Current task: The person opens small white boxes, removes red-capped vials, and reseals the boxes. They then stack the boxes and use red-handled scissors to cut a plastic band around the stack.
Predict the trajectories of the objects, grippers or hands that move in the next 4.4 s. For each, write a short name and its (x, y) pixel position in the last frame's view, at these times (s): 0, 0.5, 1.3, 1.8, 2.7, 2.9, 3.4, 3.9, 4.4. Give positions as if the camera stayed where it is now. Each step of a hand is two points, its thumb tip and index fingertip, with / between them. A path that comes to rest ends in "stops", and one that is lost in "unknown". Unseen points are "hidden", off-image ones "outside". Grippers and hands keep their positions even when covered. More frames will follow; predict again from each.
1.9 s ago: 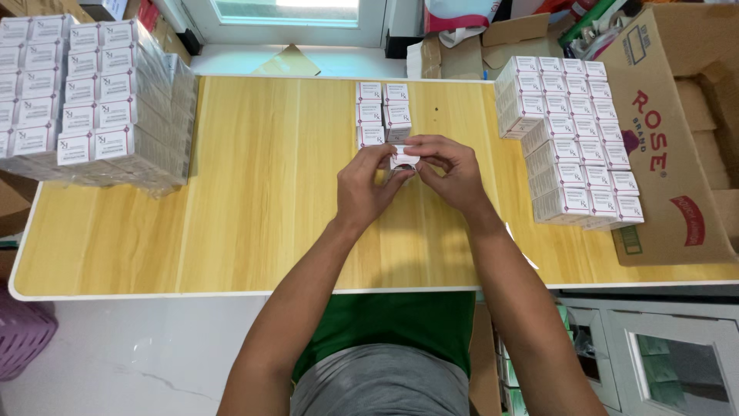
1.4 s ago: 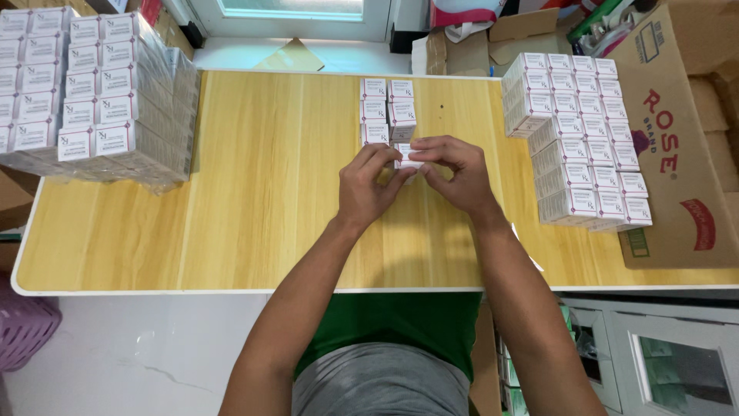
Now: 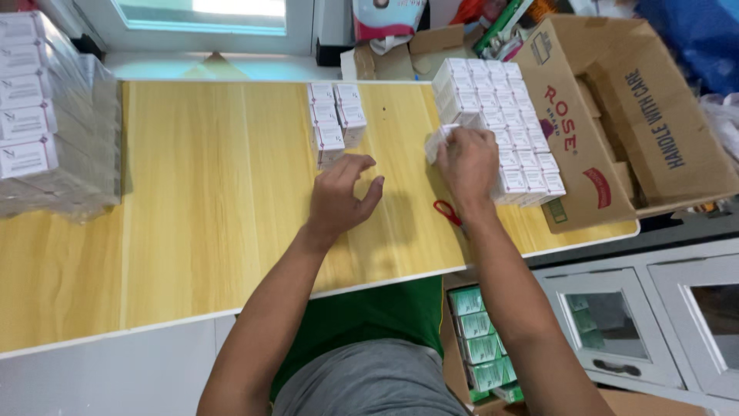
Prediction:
small white medicine box: (441, 143) (463, 132) stops
small white medicine box: (330, 143) (330, 143) (344, 151) (343, 155) stops
left hand: (379, 179)/(371, 165) (345, 166)/(303, 140) (358, 164)/(332, 137) (353, 171)/(357, 135) (352, 170)/(348, 139) (346, 166)/(337, 135) stops
right hand: (442, 145)/(450, 140) (388, 139)/(392, 128) (370, 143)/(357, 126) (367, 156)/(365, 136) (387, 151)/(373, 131) (377, 150)/(359, 138) (361, 153)/(369, 152) (360, 149)/(361, 141) (372, 143)/(368, 127)

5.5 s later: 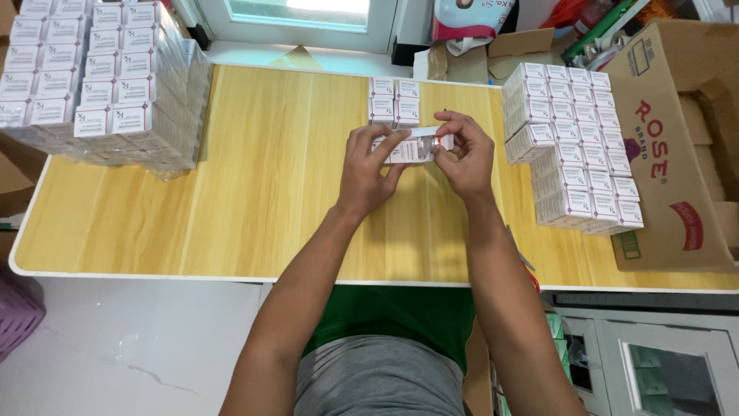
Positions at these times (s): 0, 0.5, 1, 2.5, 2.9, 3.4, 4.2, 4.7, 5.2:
left hand: (405, 164)/(406, 133) (403, 159)/(400, 127) (404, 162)/(400, 130) (408, 165)/(408, 132) (397, 161)/(399, 128) (402, 162)/(402, 130) (426, 186)/(390, 156) (418, 172)/(406, 151) (412, 164)/(392, 138)
right hand: (435, 147)/(439, 136) (451, 135)/(453, 127) (447, 129)/(449, 132) (450, 128)/(451, 145) (437, 138)/(443, 139) (441, 131)/(445, 143) (426, 147)/(425, 136) (420, 152)/(424, 136) (415, 157)/(415, 138)

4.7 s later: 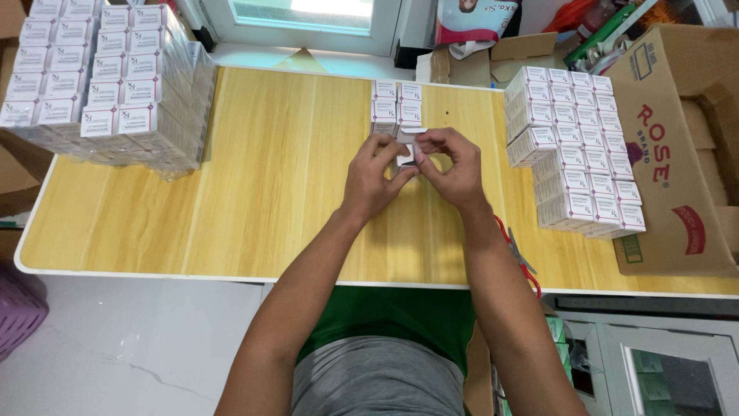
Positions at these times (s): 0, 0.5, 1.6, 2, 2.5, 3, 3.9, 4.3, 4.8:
small white medicine box: (405, 154) (407, 152) (405, 156) (407, 155) (406, 151) (424, 160) (529, 172) stops
small white medicine box: (385, 114) (385, 114) (385, 114) (385, 114) (385, 114) (385, 114) (385, 114) (383, 131) (393, 140)
left hand: (417, 173)/(405, 152) (411, 164)/(391, 139) (397, 149)/(398, 144) (398, 155)/(397, 148) (398, 160)/(394, 154) (403, 159)/(400, 151) (392, 161)/(376, 130) stops
right hand: (419, 153)/(422, 137) (414, 158)/(413, 139) (416, 152)/(417, 142) (415, 158)/(417, 148) (408, 171)/(421, 163) (405, 177)/(417, 161) (429, 168)/(431, 146) (384, 153)/(382, 138) (385, 148)/(398, 124)

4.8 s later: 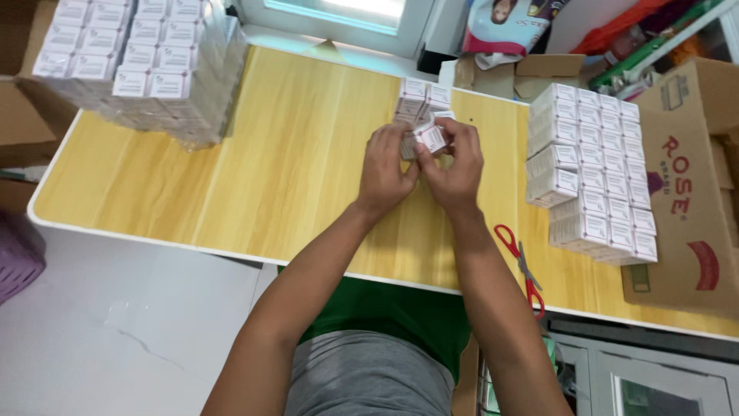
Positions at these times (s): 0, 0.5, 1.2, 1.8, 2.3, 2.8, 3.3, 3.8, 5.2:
small white medicine box: (426, 139) (402, 147) (403, 151) (408, 156) (407, 154) (412, 153) (414, 159) (422, 159) (419, 168)
left hand: (417, 157)/(408, 126) (407, 157)/(416, 129) (407, 163)/(426, 138) (405, 170)/(427, 145) (407, 166)/(423, 140) (415, 166)/(417, 129) (426, 170)/(413, 142) (433, 172)/(431, 143) (407, 152)/(416, 141)
right hand: (418, 145)/(436, 123) (420, 153)/(423, 147) (424, 159)/(428, 158) (424, 161)/(440, 149) (450, 158)/(436, 137) (427, 154)/(435, 136) (444, 158)/(430, 143) (448, 158)/(435, 138) (445, 156)/(436, 152)

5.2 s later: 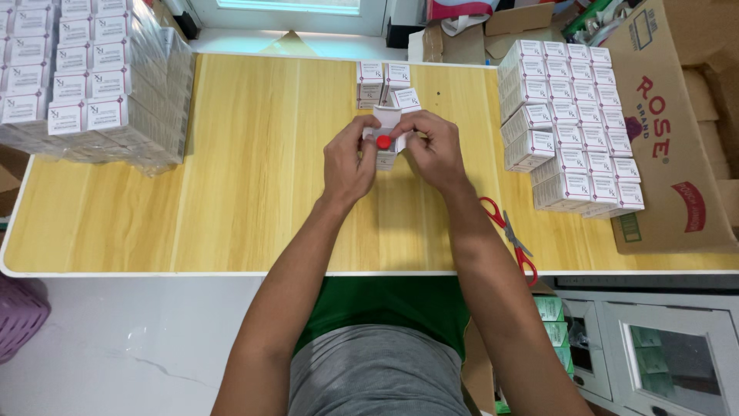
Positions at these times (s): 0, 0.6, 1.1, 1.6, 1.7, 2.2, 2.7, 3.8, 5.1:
small white medicine box: (386, 150) (383, 150) (382, 155) (379, 165) (380, 168) (392, 174) (396, 172) (397, 174) (392, 145)
left hand: (367, 136)/(375, 123) (364, 139)/(376, 128) (362, 143)/(380, 123) (360, 142)/(379, 124) (363, 141)/(381, 126) (388, 142)/(395, 132) (412, 164)/(400, 130) (409, 164)/(400, 127) (400, 155)/(372, 124)
right hand: (409, 134)/(398, 132) (390, 143)/(388, 129) (378, 166)/(375, 145) (383, 156)/(384, 144) (387, 149)/(388, 139) (413, 127)/(414, 122) (412, 122)/(422, 121) (409, 133)/(417, 123) (387, 142)/(412, 121)

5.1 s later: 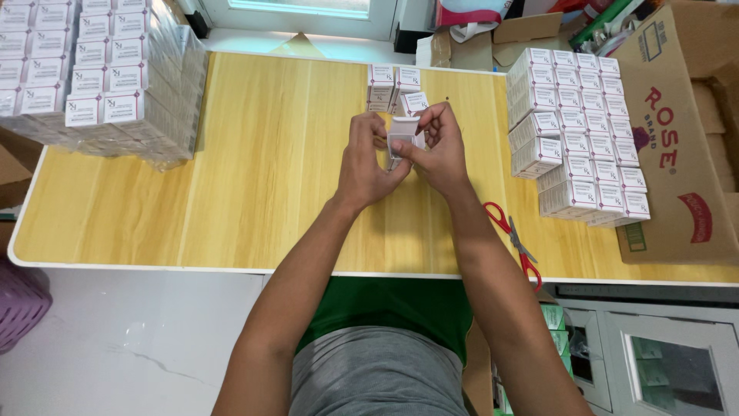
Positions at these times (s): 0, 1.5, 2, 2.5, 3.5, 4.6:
small white medicine box: (401, 147) (403, 153) (403, 157) (433, 171) (431, 175) (486, 195)
red-handled scissors: (515, 240) (515, 240) (515, 240) (515, 240) (527, 246) (604, 245)
left hand: (409, 157)/(383, 126) (396, 139)/(396, 130) (397, 142)/(393, 138) (430, 168)/(422, 169) (515, 264)/(530, 237) (480, 209)/(473, 176)
right hand: (396, 143)/(421, 124) (415, 132)/(408, 126) (409, 142)/(407, 137) (469, 213)/(479, 184) (525, 271)/(546, 248) (492, 236)/(509, 204)

